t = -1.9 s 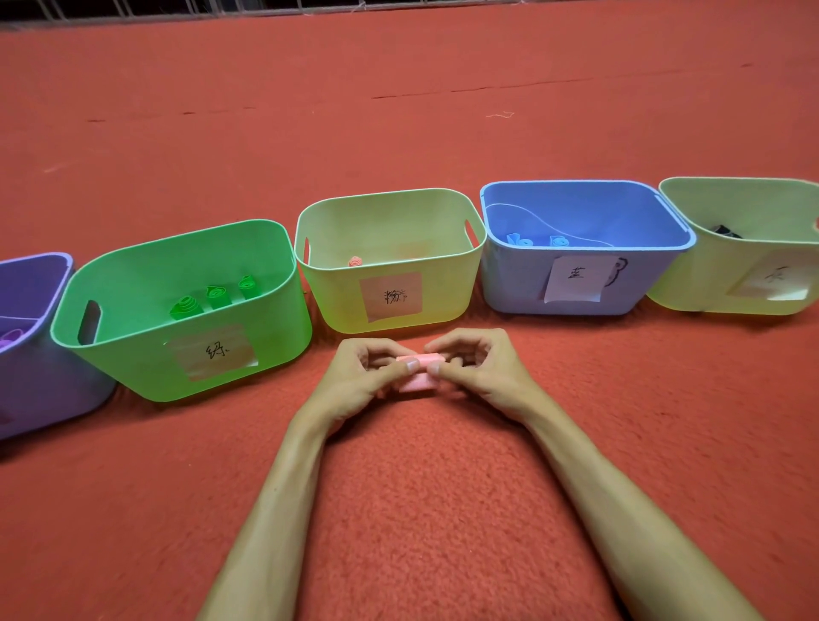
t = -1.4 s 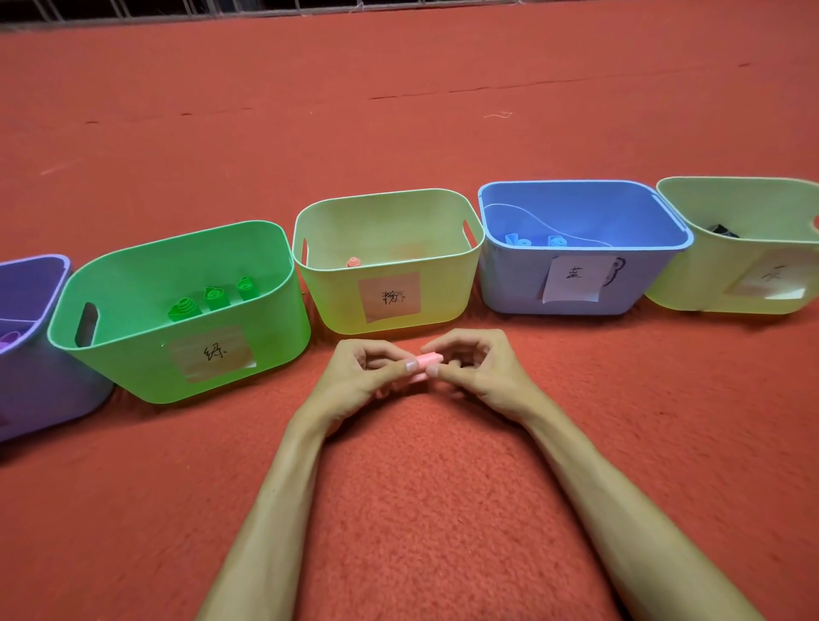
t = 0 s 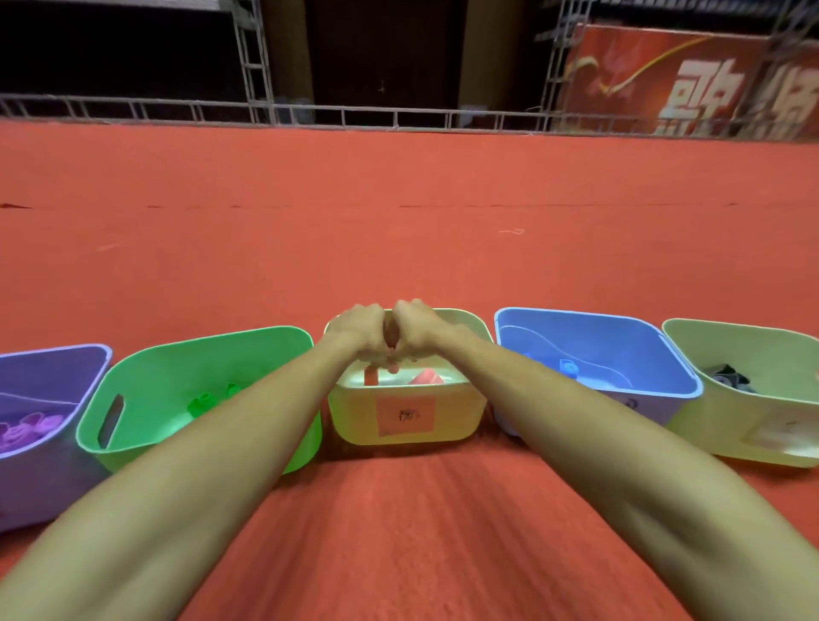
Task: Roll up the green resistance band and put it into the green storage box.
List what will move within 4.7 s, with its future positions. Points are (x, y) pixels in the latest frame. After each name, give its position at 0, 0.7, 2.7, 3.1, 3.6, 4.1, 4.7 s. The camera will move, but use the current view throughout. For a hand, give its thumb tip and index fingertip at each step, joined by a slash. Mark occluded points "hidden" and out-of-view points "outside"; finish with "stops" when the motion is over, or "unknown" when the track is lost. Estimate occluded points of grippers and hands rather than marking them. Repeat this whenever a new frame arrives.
pink resistance band: (393, 359) (376, 380) stops
left hand: (397, 369)/(383, 352) (358, 340)/(358, 329) outside outside outside (389, 508)/(388, 495) (395, 496)/(389, 509)
right hand: (397, 365)/(403, 356) (371, 327)/(373, 326) (388, 496)/(390, 487) (402, 510)/(409, 506) (406, 505)/(406, 504) (414, 504)/(411, 500) (410, 487)/(415, 514)

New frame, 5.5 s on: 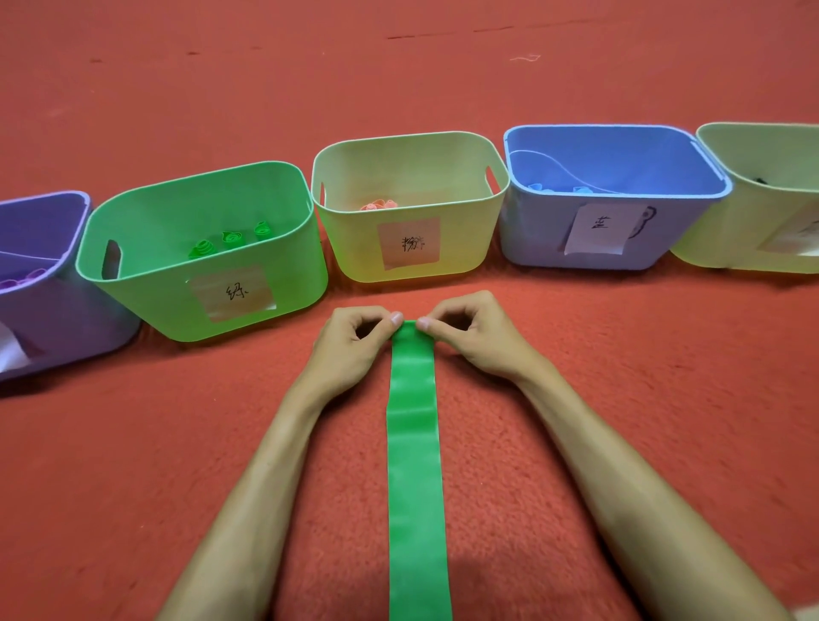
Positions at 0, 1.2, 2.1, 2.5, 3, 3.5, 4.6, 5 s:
green resistance band: (416, 467) (416, 467) (415, 465) (413, 450) (410, 436) (409, 427) (407, 397) (409, 386)
left hand: (400, 310)/(405, 330) (404, 329)/(407, 341) (403, 344)/(405, 340) (407, 335)/(409, 341) (404, 331)/(406, 323) (407, 336)/(406, 324) (402, 328)/(400, 318) (399, 327)/(402, 328)
right hand: (421, 322)/(420, 333) (419, 322)/(419, 336) (415, 332)/(414, 334) (418, 331)/(416, 319) (420, 325)/(418, 321) (421, 325)/(419, 322) (421, 320)/(418, 313) (422, 325)/(419, 306)

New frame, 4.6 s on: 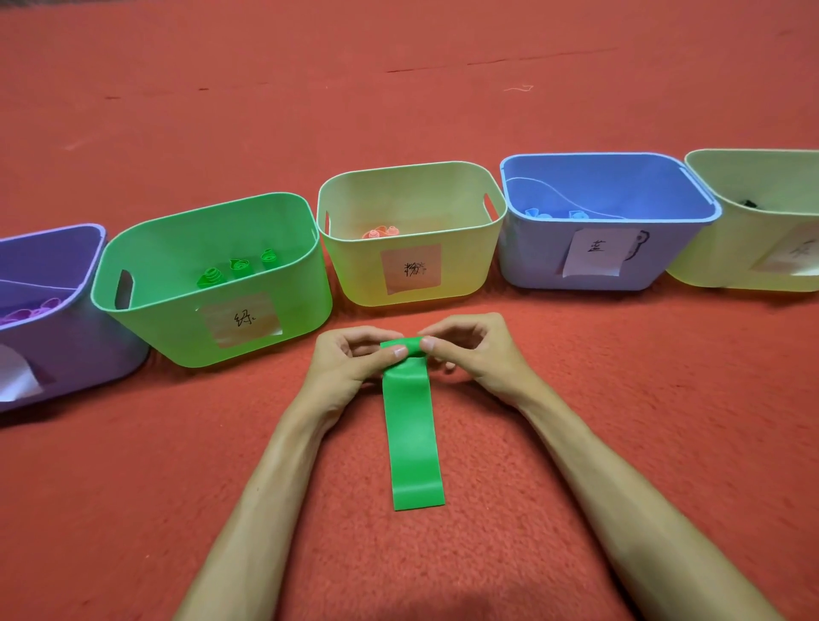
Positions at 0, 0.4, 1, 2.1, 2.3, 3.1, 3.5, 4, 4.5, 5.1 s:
green resistance band: (411, 420) (412, 409) (410, 396) (414, 375) (410, 371) (417, 358) (414, 357) (413, 353) (391, 363) (118, 262)
left hand: (405, 352)/(403, 341) (403, 350)/(406, 351) (402, 352)/(404, 348) (407, 355)/(409, 356) (410, 359)/(406, 348) (413, 353)/(412, 356) (410, 351)/(412, 358) (417, 362)/(404, 353) (392, 383)/(382, 368) (142, 276)/(122, 262)
right hand: (424, 344)/(421, 336) (425, 349)/(422, 330) (420, 350)/(419, 336) (420, 352)/(419, 337) (417, 348)/(415, 350) (423, 350)/(419, 342) (418, 355)/(418, 348) (421, 360)/(414, 340) (401, 374)/(402, 343) (162, 263)/(134, 246)

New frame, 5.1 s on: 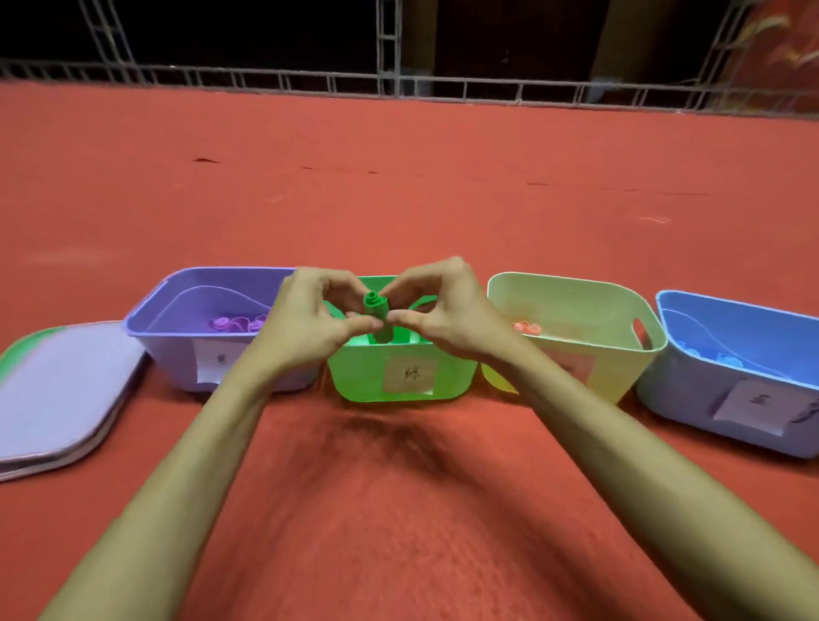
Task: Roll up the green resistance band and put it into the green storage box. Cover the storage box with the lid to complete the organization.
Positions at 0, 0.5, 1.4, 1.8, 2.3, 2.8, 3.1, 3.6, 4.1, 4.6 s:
green resistance band: (377, 314) (350, 325) (366, 332) hidden hidden hidden hidden hidden hidden hidden
lavender plastic lid: (58, 391) (58, 391) (58, 391) (58, 391) (52, 388) (91, 432) (185, 461) (232, 449) (195, 331) (245, 297)
green plastic lid: (20, 350) (20, 350) (20, 350) (20, 350) (2, 365) outside (68, 493) (103, 452) (163, 468) (163, 468)
left hand: (383, 326)/(374, 313) (351, 323)/(343, 299) (356, 331)/(361, 307) (186, 311)/(185, 306) outside (15, 500)/(23, 489) (202, 550)/(197, 542) (136, 524)/(137, 468) (90, 317)/(87, 301) (157, 287)/(164, 285)
right hand: (395, 319)/(384, 304) (369, 329)/(364, 318) (369, 318)/(378, 307) (143, 280)/(182, 297) (93, 405)/(141, 397) (185, 421)/(161, 417) (271, 419)/(271, 428) (251, 518)/(254, 513) (214, 263)/(216, 268) (273, 260)/(276, 266)

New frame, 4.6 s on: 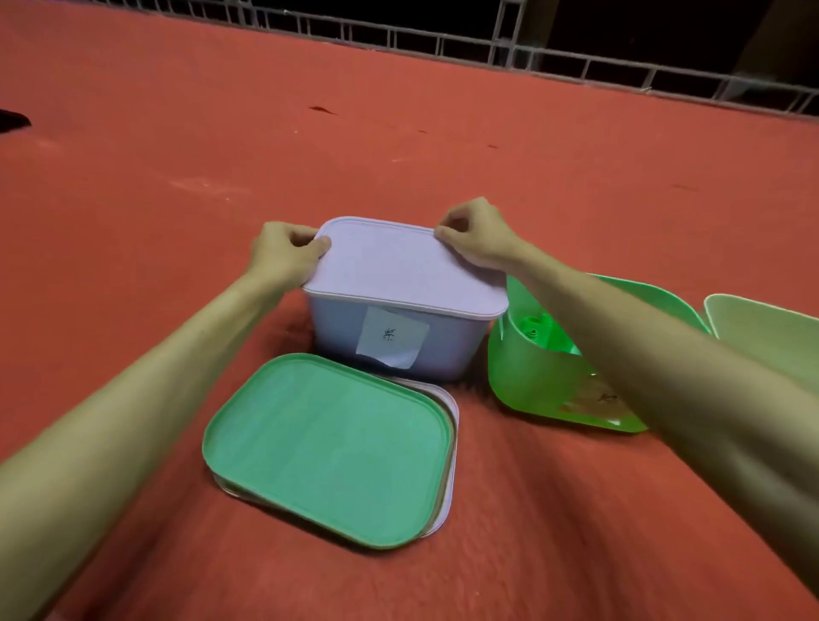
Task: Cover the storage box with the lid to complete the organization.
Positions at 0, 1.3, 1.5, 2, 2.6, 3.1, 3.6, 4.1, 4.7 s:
green plastic lid: (330, 448) (330, 448) (330, 448) (330, 448) (575, 515) (628, 324) (591, 311) stops
brown plastic lid: hidden hidden hidden hidden (542, 585) (597, 526) (597, 526) (597, 526) (771, 600)
lavender plastic lid: (448, 493) (448, 493) (448, 493) (448, 493) (491, 591) (541, 505) stops
left hand: (323, 239)/(326, 238) (309, 236)/(309, 257) (310, 236)/(302, 262) (261, 309)/(273, 322) (468, 429)/(465, 446) (628, 408)/(625, 332) (613, 358)/(608, 318) (617, 379)/(610, 334) (722, 534)/(703, 505)
right hand: (442, 231)/(442, 237) (434, 228)/(434, 232) (436, 230)/(437, 236) (360, 358)/(383, 354) (635, 592)/(617, 562) (640, 267)/(643, 268) (586, 259)/(603, 276) (599, 245)/(612, 252) outside

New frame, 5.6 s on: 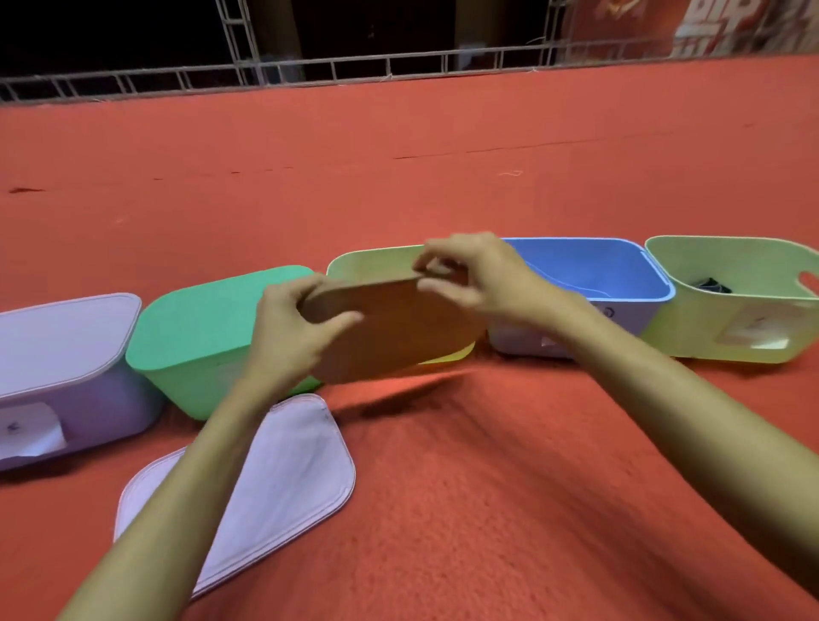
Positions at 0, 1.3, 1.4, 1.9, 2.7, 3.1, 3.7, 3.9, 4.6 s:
brown plastic lid: (394, 328) (403, 279) stops
lavender plastic lid: (250, 489) (250, 489) (250, 489) (302, 475) (566, 402) (597, 322) (578, 273) (573, 274) (571, 266)
cracked lavender plastic lid: hidden hidden hidden (272, 560) (575, 453) stops
left hand: (355, 317)/(347, 309) (397, 311)/(398, 276) (374, 319)/(368, 277) (257, 473)/(252, 442) (491, 382)/(487, 375) (520, 320)/(497, 304) (533, 315)/(524, 299) (526, 311)/(512, 307) (580, 297)/(567, 267)
right hand: (423, 282)/(423, 275) (388, 235)/(404, 248) (393, 219)/(405, 229) (346, 547)/(344, 486) (615, 425)/(614, 424) (639, 255)/(644, 262) (560, 228)/(592, 235) (552, 238)/(586, 244) (547, 228)/(590, 234)

